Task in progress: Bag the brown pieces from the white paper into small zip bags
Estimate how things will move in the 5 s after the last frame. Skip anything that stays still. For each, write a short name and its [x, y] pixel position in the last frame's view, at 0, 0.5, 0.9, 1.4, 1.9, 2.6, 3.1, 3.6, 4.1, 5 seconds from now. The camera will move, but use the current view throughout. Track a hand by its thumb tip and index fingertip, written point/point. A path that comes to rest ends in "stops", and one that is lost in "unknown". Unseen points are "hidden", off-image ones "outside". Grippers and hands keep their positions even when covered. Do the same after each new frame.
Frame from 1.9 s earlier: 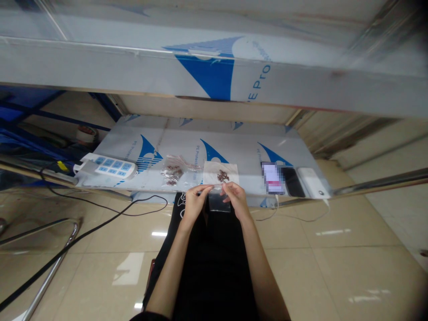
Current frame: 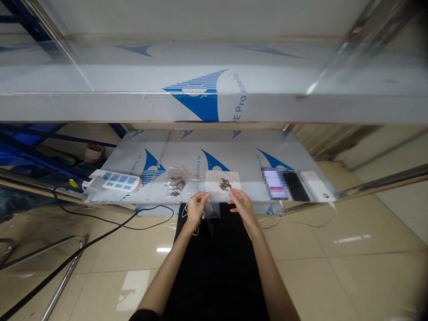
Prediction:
small clear zip bag: [211, 206] [196, 184] stops
small clear zip bag: hidden hidden hidden [176, 180] [191, 183] [210, 203] [216, 212] [219, 210] [215, 203] [216, 206]
left hand: [209, 193]/[209, 195] [199, 179]/[195, 176] [181, 181]/[173, 174] [178, 180]/[175, 176] [183, 181]/[184, 183] [200, 196]/[199, 194] [217, 204]/[216, 214] [215, 201]/[215, 214] [215, 199]/[217, 208] [215, 204]/[216, 210]
right hand: [230, 192]/[230, 190] [236, 194]/[238, 189] [232, 194]/[234, 190] [229, 195]/[230, 190] [224, 193]/[220, 190] [220, 202]/[218, 201] [216, 209]/[216, 202] [218, 208]/[219, 201] [218, 201]/[214, 198] [218, 205]/[216, 209]

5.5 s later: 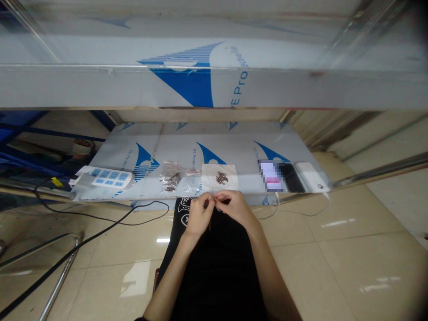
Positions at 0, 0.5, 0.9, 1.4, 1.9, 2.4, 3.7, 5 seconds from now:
small clear zip bag: [213, 202] [218, 197] [222, 193] [221, 195] [224, 188] [233, 182] [222, 197] [219, 202]
left hand: [212, 199]/[214, 206] [217, 192]/[221, 199] [216, 193]/[217, 198] [215, 197]/[215, 203] [217, 186]/[219, 193] [220, 193]/[219, 180] [214, 183]/[216, 187] [216, 191]/[216, 190]
right hand: [214, 202]/[211, 200] [218, 193]/[216, 194] [228, 191]/[226, 193] [227, 197]/[228, 183] [232, 186]/[224, 184] [243, 180]/[242, 176] [230, 185]/[223, 180] [224, 188]/[221, 189]

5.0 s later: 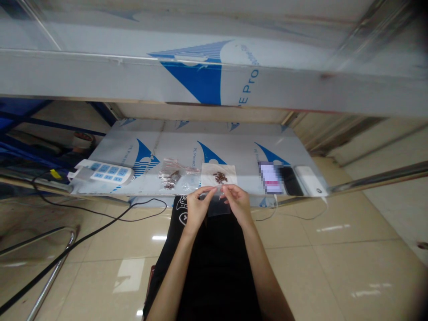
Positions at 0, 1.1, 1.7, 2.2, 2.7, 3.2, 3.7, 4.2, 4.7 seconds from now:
small clear zip bag: [218, 202] [215, 205] [216, 204] [216, 205] [215, 205] [216, 206] [207, 196] [190, 177] [192, 180]
left hand: [216, 190]/[216, 189] [214, 191]/[217, 191] [215, 192]/[215, 191] [216, 193]/[215, 193] [213, 191]/[216, 194] [214, 193]/[217, 198] [202, 190]/[199, 185] [191, 177]/[188, 168] [179, 173]/[172, 166]
right hand: [223, 187]/[221, 189] [216, 190]/[216, 192] [221, 189]/[220, 194] [222, 192]/[219, 194] [223, 191]/[223, 197] [223, 192]/[226, 199] [225, 190]/[224, 186] [233, 186]/[232, 183] [231, 188]/[229, 184]

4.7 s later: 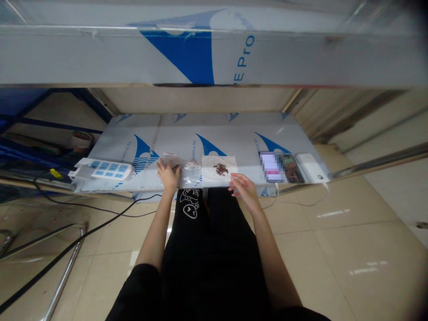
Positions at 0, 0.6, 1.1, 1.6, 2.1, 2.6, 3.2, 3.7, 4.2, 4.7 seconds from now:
small clear zip bag: hidden hidden hidden hidden hidden hidden [170, 166] [170, 166] [175, 164] [211, 195]
left hand: [179, 167]/[172, 160] [195, 175]/[186, 166] [186, 170]/[185, 166] [191, 173]/[187, 169] [176, 169]/[175, 167] [175, 167]/[165, 161] [171, 168]/[167, 169] [171, 170]/[160, 158] [170, 161]/[169, 163] [213, 184]/[213, 182]
right hand: [232, 179]/[230, 175] [232, 179]/[230, 176] [230, 180]/[228, 177] [230, 180]/[227, 177] [228, 179]/[227, 177] [228, 180]/[226, 176] [225, 181]/[223, 180] [225, 182]/[223, 180] [225, 183]/[223, 182] [221, 183]/[215, 185]

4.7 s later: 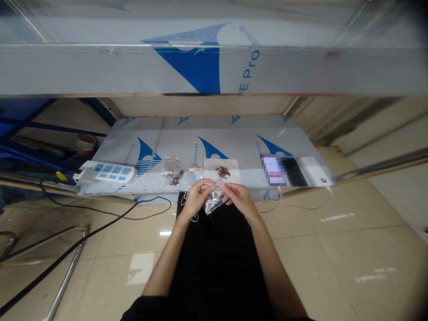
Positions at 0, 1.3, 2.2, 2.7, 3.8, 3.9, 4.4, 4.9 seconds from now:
small clear zip bag: [214, 198] [219, 195] [218, 191] [216, 187] [218, 192] stops
left hand: [215, 187]/[216, 185] [223, 189]/[226, 189] [217, 189]/[216, 182] [215, 187]/[218, 185] [218, 190]/[218, 188] [218, 190]/[219, 189] [217, 190]/[219, 192] [215, 191]/[217, 196]
right hand: [223, 186]/[218, 188] [221, 193]/[220, 189] [216, 192]/[215, 192] [217, 193]/[215, 193] [219, 187]/[215, 186] [219, 188]/[215, 187] [218, 190]/[215, 189] [216, 191]/[213, 190]

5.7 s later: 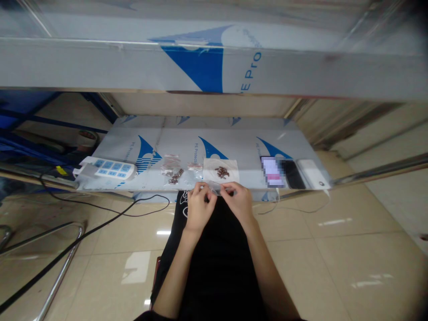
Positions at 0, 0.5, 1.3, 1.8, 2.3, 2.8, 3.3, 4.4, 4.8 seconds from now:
small clear zip bag: [215, 189] [213, 190] [218, 183] [229, 171] [230, 171] [230, 170] [221, 190] [219, 197] [216, 198]
left hand: [213, 193]/[213, 199] [209, 194]/[209, 202] [221, 177]/[221, 172] [224, 177]/[213, 160] [225, 185]/[218, 171] [225, 185]/[219, 172] [216, 179]/[216, 178] [213, 184]/[214, 186] [213, 185]/[213, 186]
right hand: [222, 187]/[221, 187] [222, 191]/[212, 190] [229, 180]/[221, 180] [237, 171]/[232, 172] [239, 169]/[234, 173] [236, 169]/[237, 166] [223, 182]/[222, 176] [220, 182]/[219, 184] [216, 184]/[215, 187]

